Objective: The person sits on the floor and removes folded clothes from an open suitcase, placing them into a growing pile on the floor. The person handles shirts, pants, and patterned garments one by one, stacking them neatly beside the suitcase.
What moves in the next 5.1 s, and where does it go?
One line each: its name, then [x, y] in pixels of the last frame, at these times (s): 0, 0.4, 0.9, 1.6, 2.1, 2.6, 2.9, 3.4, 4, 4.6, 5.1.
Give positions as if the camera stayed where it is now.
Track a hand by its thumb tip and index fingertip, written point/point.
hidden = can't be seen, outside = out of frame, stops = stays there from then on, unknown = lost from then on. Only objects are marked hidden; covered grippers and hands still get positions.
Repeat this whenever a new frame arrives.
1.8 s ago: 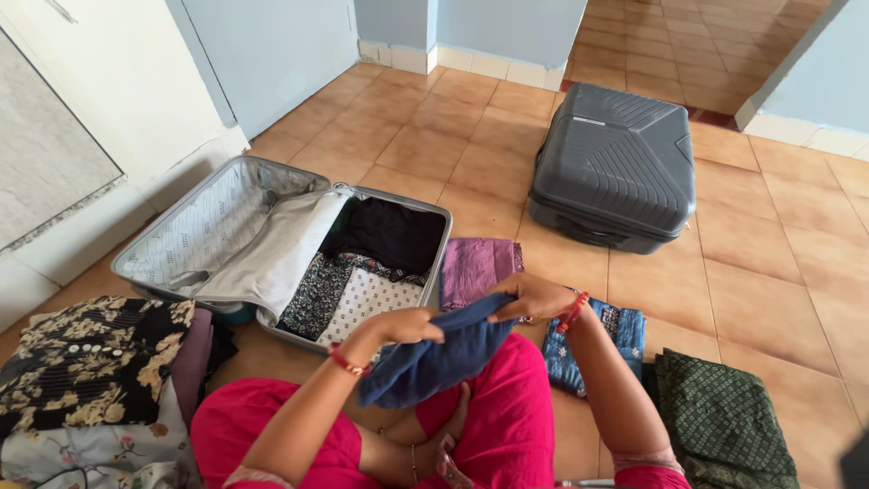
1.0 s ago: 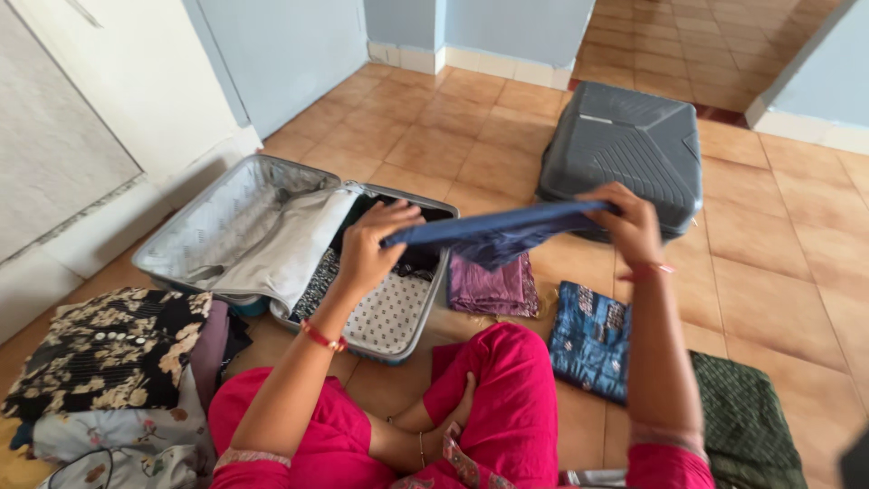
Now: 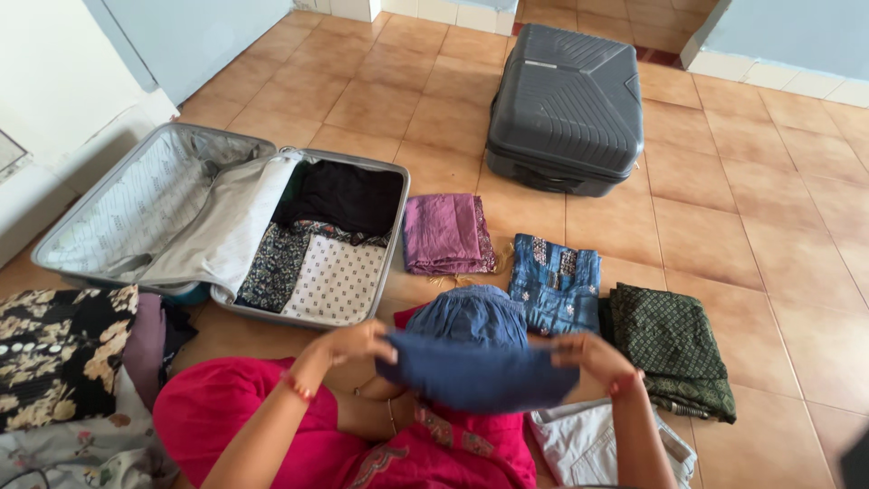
plain blue pants: [475, 356] [466, 332] [468, 319] [459, 326] [545, 299] [606, 227] [566, 282] [579, 254] [553, 274] [557, 280] [558, 281]
left hand: [391, 357]/[392, 342] [400, 297]/[402, 296] [395, 278]/[394, 271] [386, 326]/[389, 322] [390, 324]/[392, 325] [385, 328]/[387, 332] stops
right hand: [555, 360]/[548, 357] [525, 283]/[521, 280] [530, 267]/[529, 263] [524, 320]/[512, 321] [609, 279]/[597, 270] [614, 249]/[612, 235] [553, 305]/[553, 298] [596, 246]/[596, 240] [566, 296]/[554, 291] [592, 327]/[583, 335] [588, 331]/[616, 336]

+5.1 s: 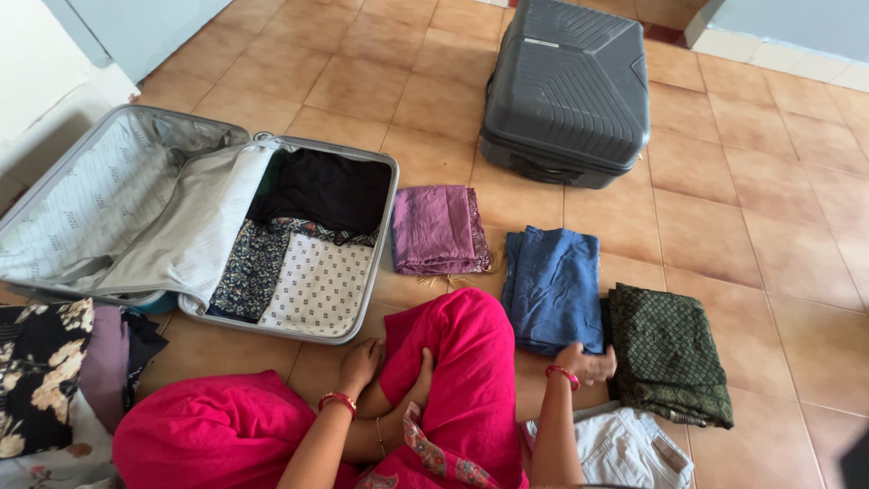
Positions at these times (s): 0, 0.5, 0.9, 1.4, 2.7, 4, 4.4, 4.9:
black garment: [327, 190] [327, 190] [327, 190] [327, 190] [327, 190] [346, 189] [494, 225] [569, 232]
left hand: [380, 340]/[380, 343] [378, 339]/[379, 343] [390, 326]/[392, 326] [431, 305]/[428, 296] [258, 284]/[257, 276] [294, 295]/[294, 286] [304, 307]/[302, 300] [304, 313]/[305, 309]
right hand: [587, 337]/[616, 343] [513, 263]/[532, 250] [521, 254]/[534, 246] [493, 256]/[516, 242] [347, 257]/[354, 235] [391, 172]/[380, 170] [535, 229]/[519, 215] [607, 217]/[595, 206]

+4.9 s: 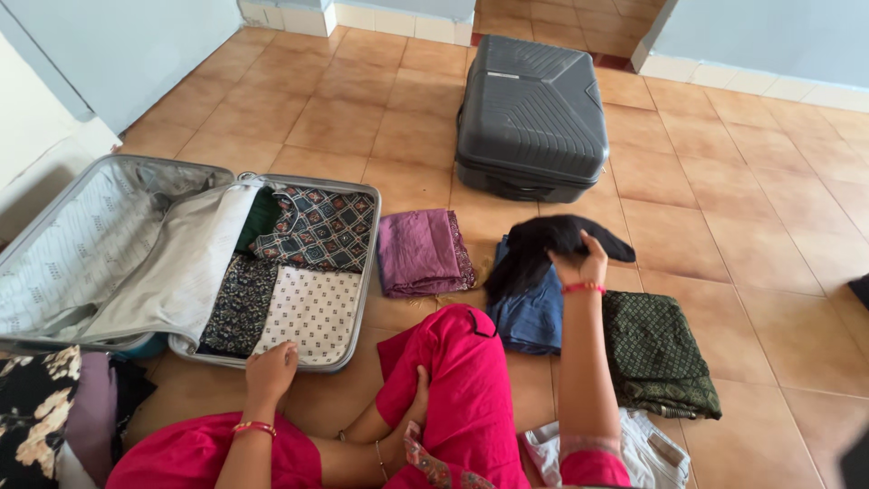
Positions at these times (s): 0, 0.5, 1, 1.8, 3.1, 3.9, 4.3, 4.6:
black garment: [550, 249] [538, 287] stops
diamond-patterned top: [320, 228] [320, 228] [320, 228] [320, 228] [309, 294] [393, 311] [481, 336] [550, 277]
left hand: [294, 350]/[295, 345] [292, 351]/[293, 349] [293, 351]/[294, 348] [284, 329]/[282, 319] [272, 313]/[272, 307] [322, 320]/[324, 293] [433, 328]/[433, 308] [501, 269]/[497, 246]
right hand: [584, 232]/[572, 222] [546, 304]/[545, 293] [550, 320]/[540, 315] [379, 266]/[375, 260] [325, 343]/[317, 330] [431, 319]/[405, 315] [535, 337]/[527, 320] [600, 296]/[602, 279]

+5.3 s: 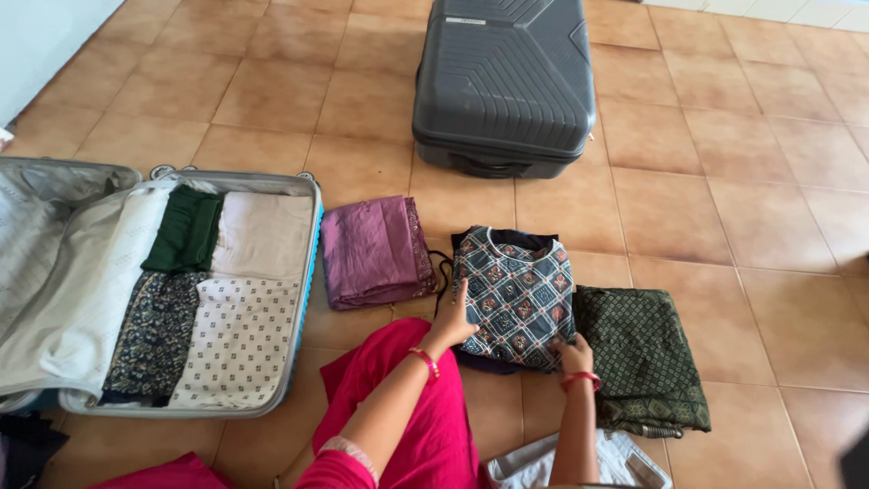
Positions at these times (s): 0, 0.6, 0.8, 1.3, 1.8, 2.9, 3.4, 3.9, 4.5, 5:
diamond-patterned top: [515, 297] [493, 296] stops
white dotted garment: [236, 341] [236, 341] [236, 341] [236, 341] [245, 328] [144, 395] [185, 402] [312, 350] [392, 208] [370, 241]
left hand: [476, 328]/[460, 277] [448, 336]/[438, 301] [362, 362]/[351, 330] [153, 387]/[126, 372] [165, 368]/[147, 352] [149, 376]/[184, 355] [138, 389]/[180, 365] [155, 374]/[193, 354] [171, 370]/[200, 358] [173, 370]/[197, 359]
right hand: [552, 336]/[564, 324] [467, 312]/[497, 289] [460, 314]/[490, 289] [296, 350]/[295, 332] [251, 312]/[256, 270] outside [243, 337]/[225, 349] [353, 315]/[342, 311] [402, 218]/[397, 205] [377, 261]/[378, 258]

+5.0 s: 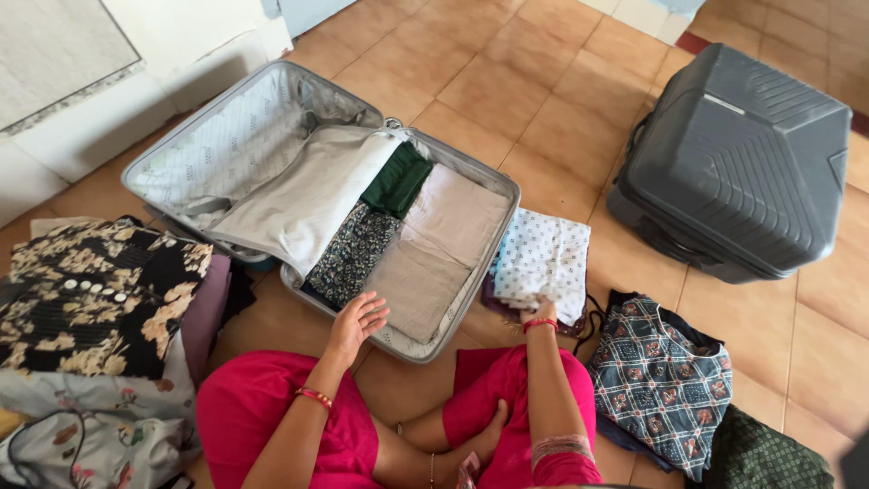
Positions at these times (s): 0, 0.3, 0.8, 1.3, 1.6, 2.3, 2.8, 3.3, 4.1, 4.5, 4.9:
dark small-floral garment: [353, 254] [353, 254] [353, 254] [353, 254] [338, 239] [385, 281] [340, 335] [355, 340] [580, 300] [560, 261] [547, 267]
left hand: [359, 297]/[372, 295] [354, 295]/[365, 289] [342, 280]/[345, 271] [326, 275]/[330, 266] [327, 273]/[330, 264] [335, 276]/[370, 267] [314, 297]/[356, 284] [320, 305]/[364, 294] [326, 287]/[357, 282] stops
right hand: [541, 283]/[539, 280] [538, 292]/[535, 289] [490, 286]/[515, 264] [361, 255]/[361, 260] [358, 249]/[357, 248] [371, 292]/[363, 286] [408, 282]/[426, 264] [439, 310]/[413, 316] [616, 279]/[601, 265] [573, 286]/[564, 285] [548, 284]/[543, 277]

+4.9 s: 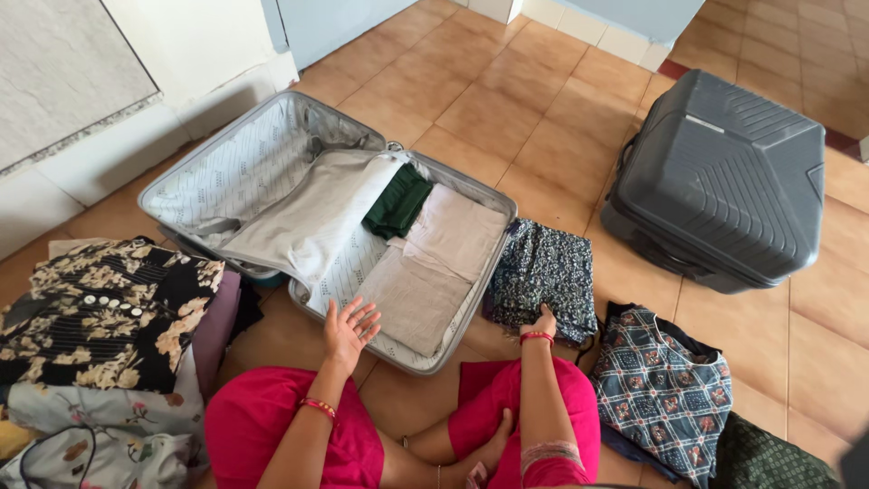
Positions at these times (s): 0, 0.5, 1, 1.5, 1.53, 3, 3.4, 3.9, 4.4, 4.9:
dark small-floral garment: [543, 278] [514, 298] stops
off-white folded garment: [413, 299] [413, 299] [413, 299] [403, 289] [405, 289] [366, 338] [377, 348] [530, 330] [556, 269] [550, 274]
left hand: [330, 302]/[361, 298] [333, 301]/[358, 296] [325, 302]/[346, 293] [323, 300]/[346, 291] [323, 300]/[346, 291] [319, 309]/[371, 300] [315, 313]/[369, 303] [312, 311]/[359, 294] [318, 307]/[359, 293] [325, 302]/[364, 290]
right hand: [545, 297]/[540, 291] [531, 309]/[569, 306] [399, 342]/[399, 304] [408, 317]/[404, 294] [410, 319]/[406, 295] [446, 329]/[429, 322] [429, 355]/[418, 345] [556, 311]/[552, 298] [556, 302]/[535, 277] [527, 320]/[528, 281]

